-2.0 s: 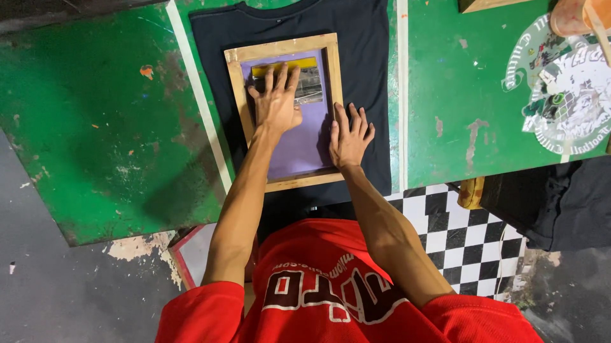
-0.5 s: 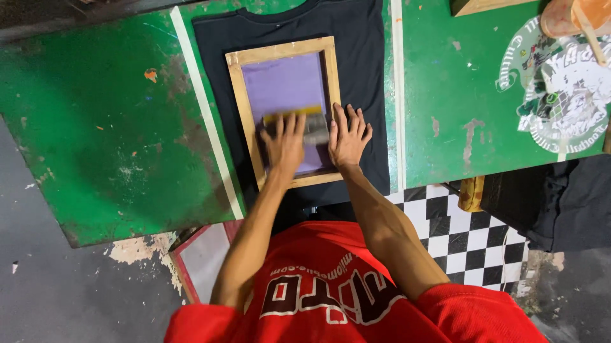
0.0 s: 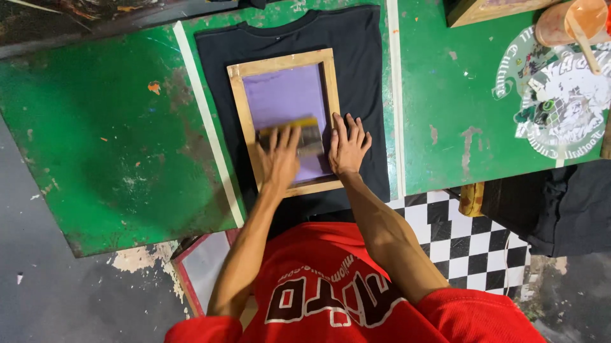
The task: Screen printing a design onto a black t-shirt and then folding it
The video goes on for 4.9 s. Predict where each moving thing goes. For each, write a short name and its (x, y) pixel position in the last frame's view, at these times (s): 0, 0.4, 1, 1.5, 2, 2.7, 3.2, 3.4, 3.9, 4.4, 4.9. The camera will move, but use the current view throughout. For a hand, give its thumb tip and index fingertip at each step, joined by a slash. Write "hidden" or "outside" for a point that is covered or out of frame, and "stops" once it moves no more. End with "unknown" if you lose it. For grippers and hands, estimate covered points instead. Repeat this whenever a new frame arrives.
squeegee with yellow blade: (292, 139) (292, 102) (294, 156) (288, 105) (296, 178) (293, 139) (290, 138) (288, 95) (282, 99) stops
small wooden screen frame with purple mesh: (289, 124) (289, 124) (289, 124) (289, 124) (289, 124) (289, 124) (289, 124) (289, 124) (289, 124) (289, 126) (290, 144)
left hand: (294, 158)/(298, 127) (292, 120)/(298, 91) (294, 171)/(301, 142) (289, 125)/(297, 97) (297, 193)/(304, 164) (293, 153)/(299, 126) (292, 155)/(299, 126) (286, 112)/(295, 86) (291, 166)/(279, 144) (272, 200)/(270, 188) (262, 217)/(262, 201)
right hand: (335, 132)/(335, 113) (334, 132)/(335, 113) (334, 131)/(335, 113) (334, 132)/(335, 114) (334, 131)/(335, 113) (333, 131)/(334, 113) (333, 133)/(335, 115) (335, 133)/(338, 115) (334, 134)/(337, 116) (327, 200)/(331, 177) (340, 204)/(341, 185)

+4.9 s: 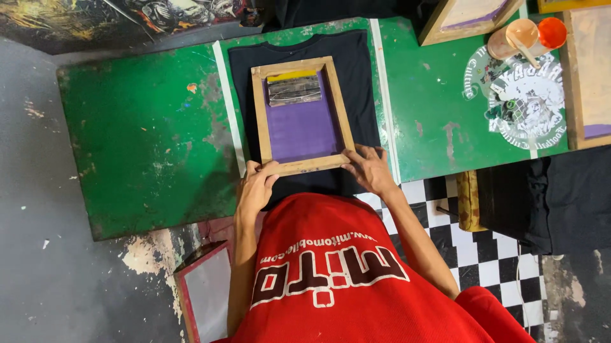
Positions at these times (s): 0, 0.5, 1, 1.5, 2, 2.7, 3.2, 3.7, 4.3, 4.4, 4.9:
squeegee with yellow blade: (293, 88) (292, 87) (293, 94) (293, 94) (331, 98) (443, 81) (450, 75) stops
small wooden screen frame with purple mesh: (301, 116) (300, 116) (298, 123) (299, 120) (337, 124) (442, 109) (450, 104) (456, 102) stops
black t-shirt: (359, 100) (359, 100) (359, 100) (359, 100) (359, 100) (359, 100) (359, 100) (359, 100) (306, 119) (306, 121) (333, 140)
left hand: (276, 177)/(276, 165) (274, 175)/(275, 162) (287, 181)/(281, 173) (274, 134)/(260, 124) (310, 140)/(299, 134) (418, 114)/(404, 111) (432, 104)/(411, 100) (387, 119)/(371, 118) (262, 156)/(249, 152) (262, 158)/(256, 158) (276, 140)/(273, 141)
right hand: (343, 166)/(343, 152) (342, 165)/(342, 150) (337, 175)/(339, 167) (326, 128)/(344, 117) (375, 124)/(384, 116) (490, 107)/(498, 106) (486, 108)/(498, 103) (431, 118)/(436, 114) (369, 128)/(377, 129) (368, 133)/(374, 133) (419, 150)/(424, 137)

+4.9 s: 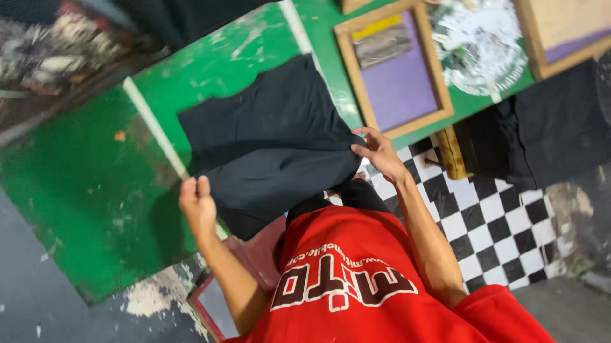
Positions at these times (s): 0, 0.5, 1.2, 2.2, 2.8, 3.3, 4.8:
black t-shirt: (272, 152) (437, 158) (575, 159) (536, 142) (538, 148) (520, 147) (244, 214)
stack of folded black t-shirts: (549, 129) (549, 129) (549, 129) (538, 142) (540, 150) (529, 156) (253, 230)
left hand: (203, 179)/(202, 180) (398, 160)/(398, 116) outside (528, 119)/(524, 126) (530, 134)/(505, 133) (518, 148)/(492, 145) (198, 255)/(196, 251)
right hand: (352, 149)/(355, 131) (559, 197)/(569, 184) outside (580, 75)/(590, 75) (563, 139)/(574, 124) (571, 198)/(586, 177) (300, 341)/(279, 326)

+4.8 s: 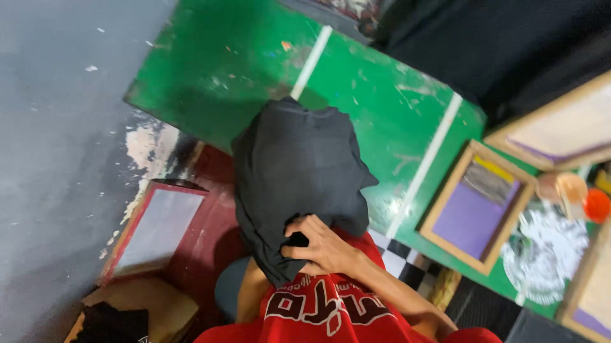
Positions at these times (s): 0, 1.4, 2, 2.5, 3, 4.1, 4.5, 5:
black t-shirt: (301, 171) (229, 67) (250, 79) (364, 136) (353, 155) (367, 128) (352, 152) (348, 154)
stack of folded black t-shirts: (299, 186) (212, 76) (206, 76) stops
left hand: (247, 158)/(242, 156) (241, 114)/(235, 114) (253, 70)/(253, 63) (316, 165)/(322, 163) (327, 141)/(310, 127) (333, 138)/(340, 119) (316, 166)/(310, 160) (339, 143)/(351, 127)
right hand: (300, 272)/(282, 250) (253, 71)/(272, 74) (249, 102)/(252, 100) (347, 184)/(348, 191) (393, 151)/(414, 154) (380, 148)/(390, 138) (348, 194)/(362, 189) (368, 167)/(372, 165)

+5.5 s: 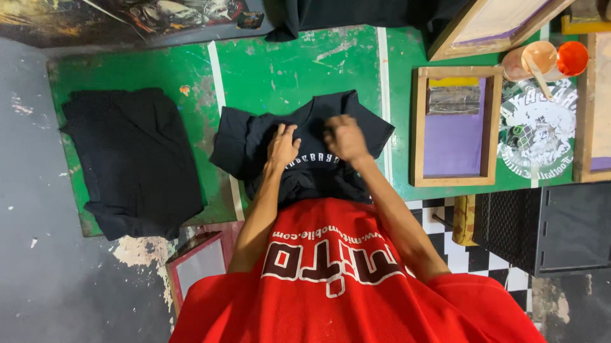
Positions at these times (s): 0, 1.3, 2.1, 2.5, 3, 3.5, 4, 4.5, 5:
black t-shirt: (305, 145) (302, 94) (281, 117) (305, 131) (312, 136) (298, 149) (305, 158) (307, 164) (321, 173)
left hand: (297, 140)/(295, 128) (291, 114)/(277, 87) (302, 142)/(303, 142) (283, 129)/(294, 128) (310, 158)/(316, 151) (317, 165)/(319, 140) (306, 135)/(307, 119) (308, 154)/(301, 151) (311, 169)/(301, 157)
right hand: (326, 137)/(328, 124) (349, 130)/(359, 139) (327, 138)/(327, 103) (331, 123)/(325, 116) (321, 155)/(330, 163) (323, 167)/(348, 175) (322, 172)/(351, 175) (330, 168)/(334, 174) (335, 168)/(351, 176)

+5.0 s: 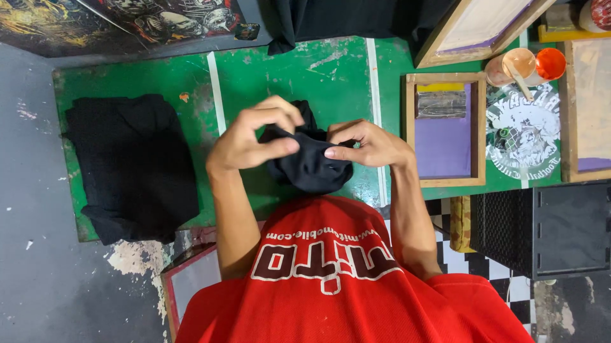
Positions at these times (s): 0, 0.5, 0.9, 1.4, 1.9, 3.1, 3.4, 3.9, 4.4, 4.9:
black t-shirt: (310, 157) (301, 151) (306, 145) (316, 140) (324, 116) (322, 134) (318, 128) (317, 130) (317, 133) (318, 141)
left hand: (300, 150)/(291, 141) (269, 124)/(269, 141) (294, 159)/(288, 157) (291, 77)/(291, 65) (294, 122)/(290, 114) (305, 136)/(297, 132) (301, 126)/(296, 148) (277, 142)/(263, 117) (283, 156)/(286, 147) (299, 129)/(291, 135)
right hand: (325, 155)/(339, 162) (329, 150)/(336, 157) (329, 153)/(332, 158) (337, 147)/(333, 137) (342, 117)/(354, 65) (385, 110)/(353, 117) (305, 129)/(325, 107) (358, 140)/(377, 136) (351, 160)/(352, 152) (315, 131)/(323, 144)

